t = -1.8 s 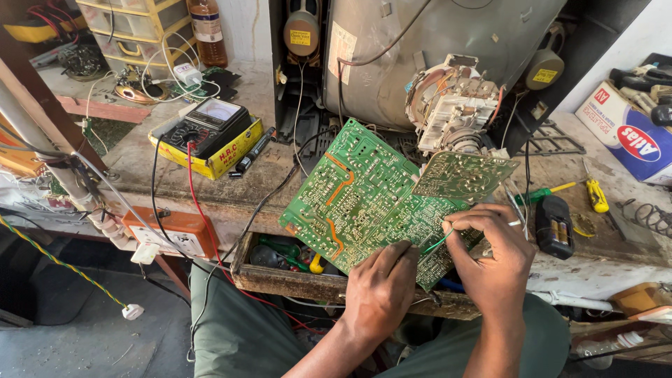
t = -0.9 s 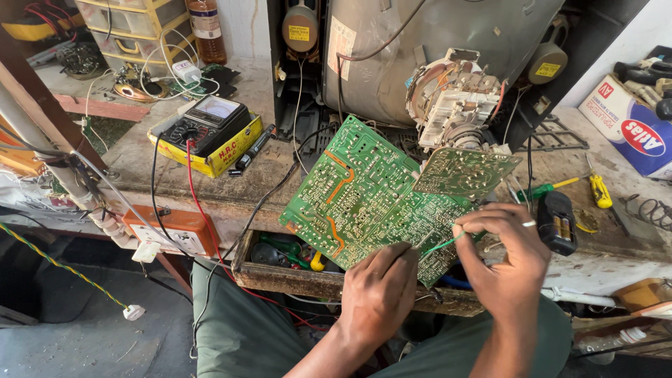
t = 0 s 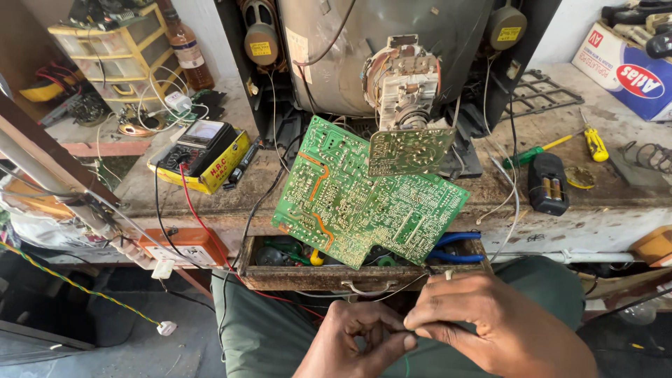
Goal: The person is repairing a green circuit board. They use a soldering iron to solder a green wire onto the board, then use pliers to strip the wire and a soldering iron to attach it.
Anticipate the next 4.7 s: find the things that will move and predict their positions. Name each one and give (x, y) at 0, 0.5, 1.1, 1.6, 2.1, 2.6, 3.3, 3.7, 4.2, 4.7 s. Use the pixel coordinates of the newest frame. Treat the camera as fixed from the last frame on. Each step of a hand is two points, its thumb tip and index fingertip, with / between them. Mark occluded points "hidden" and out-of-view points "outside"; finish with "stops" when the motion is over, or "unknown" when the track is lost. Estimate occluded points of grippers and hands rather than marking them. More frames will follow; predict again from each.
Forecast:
green wire: (408, 352) (403, 339) (398, 340) (390, 334) (377, 312) (366, 292) (401, 268) (406, 258) (410, 233) (404, 225)
left hand: (413, 342)/(406, 333) (403, 313)/(403, 316) (407, 322)/(399, 321) (402, 322)/(392, 322) (364, 283)/(368, 288) (353, 282)/(360, 285) (394, 284)/(399, 274) (404, 280)/(401, 273) (398, 249)/(396, 243) (393, 235)/(390, 230)
right hand: (422, 343)/(416, 328) (443, 302)/(432, 278) (422, 312)/(420, 299) (456, 306)/(450, 286) (441, 302)/(436, 286) (387, 317)/(382, 306) (410, 306)/(414, 294) (412, 300)/(412, 291) (433, 227)/(432, 204) (417, 210)/(425, 196)

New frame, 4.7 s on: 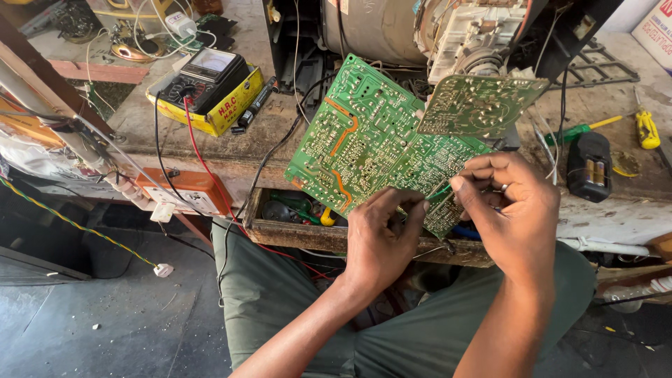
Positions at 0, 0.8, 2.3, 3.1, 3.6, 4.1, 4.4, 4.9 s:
green wire: (438, 194) (440, 185) (449, 177) (450, 178) (449, 179) (449, 180) (441, 208) (386, 262)
left hand: (423, 204)/(420, 198) (422, 193)/(420, 189) (419, 194)/(418, 190) (415, 197)/(413, 196) (414, 198)/(413, 197) (415, 200)/(412, 198) (426, 220)/(420, 218) (372, 269)/(365, 269)
right hand: (456, 179)/(467, 163) (458, 168)/(469, 162) (488, 163)/(488, 155) (484, 166)/(485, 155) (485, 165)/(485, 155) (485, 166)/(486, 158) (460, 204)/(457, 186) (540, 240)/(532, 221)

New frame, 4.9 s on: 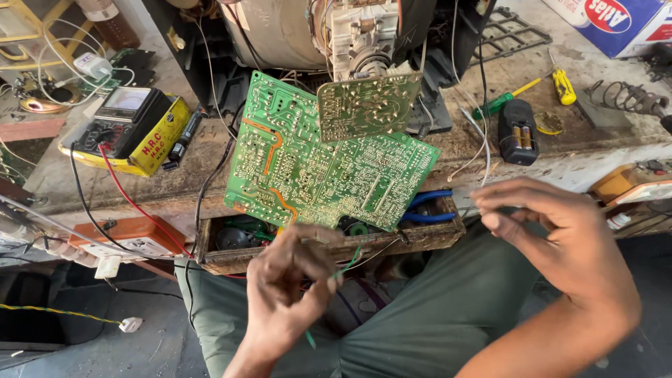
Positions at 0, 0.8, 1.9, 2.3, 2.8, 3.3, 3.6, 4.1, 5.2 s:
green wire: (341, 273) outside outside (286, 351) (286, 342) (297, 347) (297, 349) (298, 349) (287, 352)
blue-handled pliers: (423, 208) hidden (338, 338) (313, 355) (308, 348) (306, 343) (305, 343) (304, 343) (286, 350)
left hand: (329, 282)/(321, 285) (312, 368)/(316, 365) (303, 354)/(306, 351) (284, 334)/(286, 332) (281, 327)/(282, 329) (294, 333)/(296, 334) (295, 333)/(297, 334) (296, 335)/(298, 335) (286, 335)/(290, 337)
right hand: (482, 218)/(473, 201) (449, 228)/(440, 222) (366, 355)/(367, 359) (338, 370)/(333, 366) (327, 360)/(335, 353) (323, 360)/(326, 364) (323, 359)/(328, 366) (322, 358)/(329, 367) (317, 357)/(316, 353)

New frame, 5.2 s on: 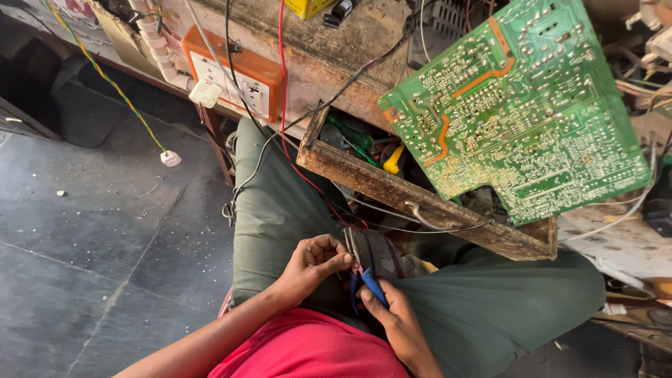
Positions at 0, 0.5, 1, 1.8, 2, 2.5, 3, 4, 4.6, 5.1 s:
green wire: (340, 271) (345, 267) (346, 268) (344, 272) (343, 273) (343, 274) (343, 271) hidden (340, 240) (339, 240)
left hand: (347, 256)/(347, 259) (348, 256)/(347, 258) (347, 255)/(347, 258) (350, 256)/(351, 258) (349, 256)/(351, 258) (350, 255)/(352, 258) (350, 255)/(351, 258) (341, 249)/(340, 249) (338, 241)/(338, 243) (334, 241)/(339, 239)

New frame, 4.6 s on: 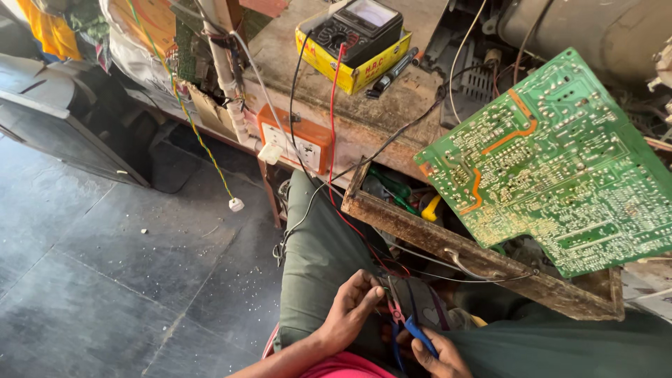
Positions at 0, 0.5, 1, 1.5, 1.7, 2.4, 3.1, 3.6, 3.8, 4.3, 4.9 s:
green wire: (382, 289) (381, 289) (378, 287) (378, 287) (379, 285) (382, 280) (392, 304) (391, 306) (393, 308) (392, 310) hidden
left hand: (380, 289)/(380, 291) (376, 289)/(382, 288) (375, 288)/(377, 290) (375, 288)/(382, 286) (383, 295)/(384, 295) (370, 279)/(371, 280) (387, 306)/(384, 305) (391, 305)/(386, 305) (392, 307)/(388, 309) (394, 306)/(393, 308) (395, 308)/(399, 307)
right hand: (412, 339)/(404, 332) (412, 348)/(401, 346) (412, 347)/(400, 342) (411, 349)/(399, 343) (414, 346)/(403, 346) (417, 344)/(403, 341) (418, 350)/(396, 344) (415, 350)/(398, 348) (415, 347)/(397, 343) stops

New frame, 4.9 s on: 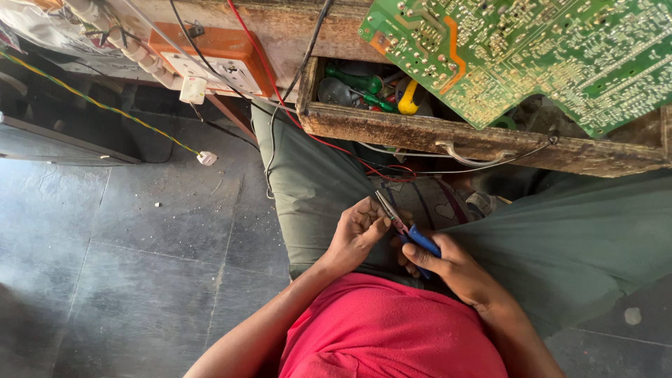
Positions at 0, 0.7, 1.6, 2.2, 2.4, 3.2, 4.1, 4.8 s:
green wire: hidden hidden (379, 242) (379, 233) (378, 229) (440, 216) (477, 234) (459, 232)
blue-handled pliers: (406, 231) (408, 230) (409, 234) (416, 267) (516, 257) (615, 142) (645, 130) (645, 130)
left hand: (388, 218)/(393, 216) (389, 219)/(395, 216) (387, 215)/(390, 221) (376, 215)/(381, 223) (377, 213)/(380, 222) (406, 196)/(412, 201) (376, 126)/(383, 103) (465, 241)/(460, 233)
right hand: (407, 248)/(403, 249) (400, 244)/(412, 261) (412, 243)/(402, 253) (427, 288)/(424, 256) (533, 285)/(529, 270) (614, 163)/(642, 124) (485, 232)/(485, 224) (461, 234)/(462, 225)

